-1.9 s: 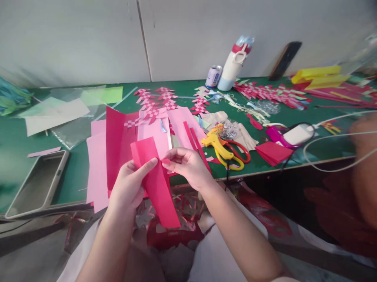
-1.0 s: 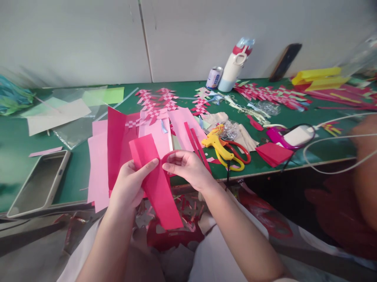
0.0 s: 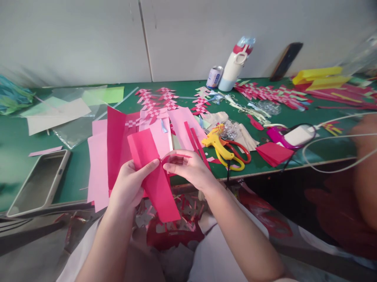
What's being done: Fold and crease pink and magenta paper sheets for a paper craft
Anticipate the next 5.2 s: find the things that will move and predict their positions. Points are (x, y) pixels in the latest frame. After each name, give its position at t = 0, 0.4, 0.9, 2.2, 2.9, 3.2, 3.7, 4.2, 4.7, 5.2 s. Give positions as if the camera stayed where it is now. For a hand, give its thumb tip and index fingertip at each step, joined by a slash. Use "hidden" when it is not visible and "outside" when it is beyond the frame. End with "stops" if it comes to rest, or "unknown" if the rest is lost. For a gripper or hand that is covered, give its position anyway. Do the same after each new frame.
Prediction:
folded magenta paper sheet: (154, 176) (154, 172) (153, 170) (153, 163) (151, 159) (152, 159) (149, 156) (149, 154) (146, 153) (148, 151)
curled magenta paper strip: (170, 154) (170, 143) (171, 153) (166, 136) (177, 146) (169, 139) (184, 160) (168, 181) (180, 175) (173, 178)

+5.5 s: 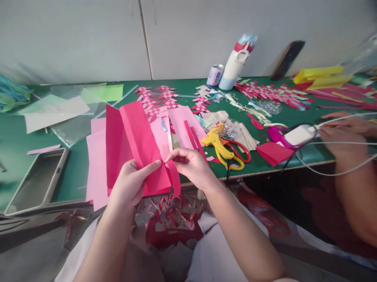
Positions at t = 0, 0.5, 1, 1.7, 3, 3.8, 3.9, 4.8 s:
curled magenta paper strip: (174, 174) (167, 173) (168, 170) (170, 168) (169, 169) (177, 162) stops
right hand: (166, 165)/(168, 161) (164, 162)/(165, 160) (162, 161)/(163, 158) (164, 158)/(166, 155) stops

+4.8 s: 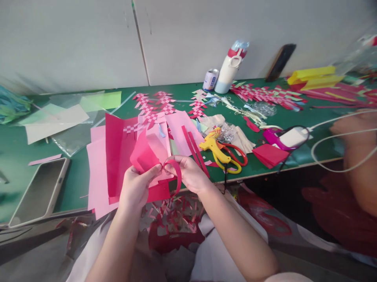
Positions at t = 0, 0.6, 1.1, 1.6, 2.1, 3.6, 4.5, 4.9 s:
folded magenta paper sheet: (145, 155) (134, 152) stops
curled magenta paper strip: (177, 170) (169, 172) (160, 168) (157, 175) (172, 165) (169, 174) (165, 167) (165, 166)
left hand: (162, 164)/(156, 163) (149, 167)/(130, 157) (145, 165)/(146, 162) (161, 175)/(163, 180) (162, 178)/(165, 182) (165, 172)/(174, 177) (163, 169)/(162, 171) (160, 167)/(161, 170)
right hand: (164, 167)/(165, 165) (172, 161)/(172, 159) (174, 165)/(172, 166) (174, 158)/(173, 161) (192, 146)/(192, 149) (168, 166)/(168, 152) (172, 158)/(175, 150) (172, 158)/(176, 150)

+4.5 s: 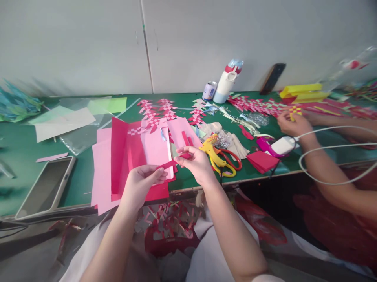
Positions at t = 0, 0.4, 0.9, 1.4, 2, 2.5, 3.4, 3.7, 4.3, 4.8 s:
curled magenta paper strip: (168, 164) (168, 164) (167, 164) (167, 164) (168, 164) (170, 163) (181, 152) stops
magenta paper strip: (190, 142) (190, 142) (190, 142) (190, 142) (190, 142) (190, 142) (207, 142) (208, 146) (209, 160) (190, 152)
left hand: (164, 168)/(163, 171) (162, 167)/(162, 170) (161, 166)/(161, 170) (158, 166)/(157, 171) (156, 166)/(156, 172) (159, 167)/(156, 172) (155, 152)/(149, 150) (170, 153)/(168, 155) (178, 147)/(176, 150) (166, 149)/(164, 151)
right hand: (173, 159)/(176, 152) (173, 159)/(176, 153) (173, 160)/(175, 153) (176, 158)/(178, 152) (179, 159)/(181, 152) (182, 157)/(186, 155) (196, 163)/(196, 159) (199, 162)/(196, 159) (192, 168)/(192, 161) (188, 172)/(181, 168)

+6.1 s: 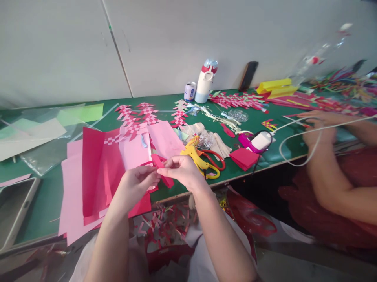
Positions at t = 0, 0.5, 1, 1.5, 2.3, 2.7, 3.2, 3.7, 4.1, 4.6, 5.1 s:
magenta paper strip: (157, 169) (154, 170) (153, 168) (153, 169) (153, 169) (152, 168) (146, 172) (145, 172) (145, 173) (142, 174) (137, 171)
magenta paper strip: (165, 177) (165, 177) (165, 177) (165, 177) (165, 177) (165, 177) (165, 177) (165, 177) (165, 177) (166, 161) (166, 162)
left hand: (160, 172)/(161, 173) (153, 167)/(149, 173) (153, 166)/(149, 171) (152, 166)/(149, 172) (151, 165)/(150, 171) (149, 163)/(148, 171) (134, 159)/(132, 164) (134, 160)/(132, 165) (134, 161)/(133, 165) (135, 165)/(132, 170) (122, 161)/(114, 154)
right hand: (156, 173)/(164, 172) (152, 178)/(157, 170) (152, 173)/(154, 174) (152, 172)/(155, 175) (152, 173)/(155, 175) (152, 174)/(155, 176) (153, 179)/(155, 182) (154, 178)/(158, 184) (154, 179)/(159, 185) (176, 163)/(176, 163) (175, 167)/(176, 168)

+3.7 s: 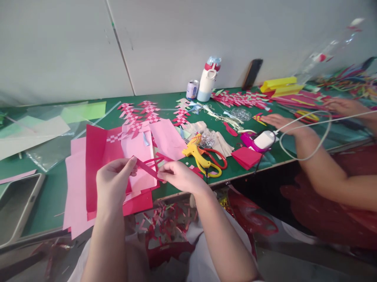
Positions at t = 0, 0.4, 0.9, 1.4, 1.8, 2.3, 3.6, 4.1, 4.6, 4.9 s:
magenta paper strip: (147, 169) (147, 170) (144, 171) (139, 168) stops
magenta paper strip: (164, 157) (164, 157) (167, 159) (167, 160) (167, 160) (167, 159) (161, 155) (133, 163) (124, 172) (138, 173)
left hand: (136, 157)/(134, 162) (136, 158)/(135, 162) (138, 162)/(135, 167) (124, 158)/(116, 151) (127, 161)/(128, 157) (131, 162)/(133, 158) (143, 151)/(143, 150) (102, 156)/(102, 160) (107, 163)/(107, 164) (133, 167)/(133, 170)
right hand: (156, 176)/(160, 181) (156, 176)/(160, 182) (177, 161)/(178, 161) (176, 165)/(177, 166) (177, 163)/(178, 165) (177, 163)/(178, 163) (170, 163)/(171, 161) (160, 170)/(156, 161) (152, 184)/(142, 182) (146, 177)/(142, 176)

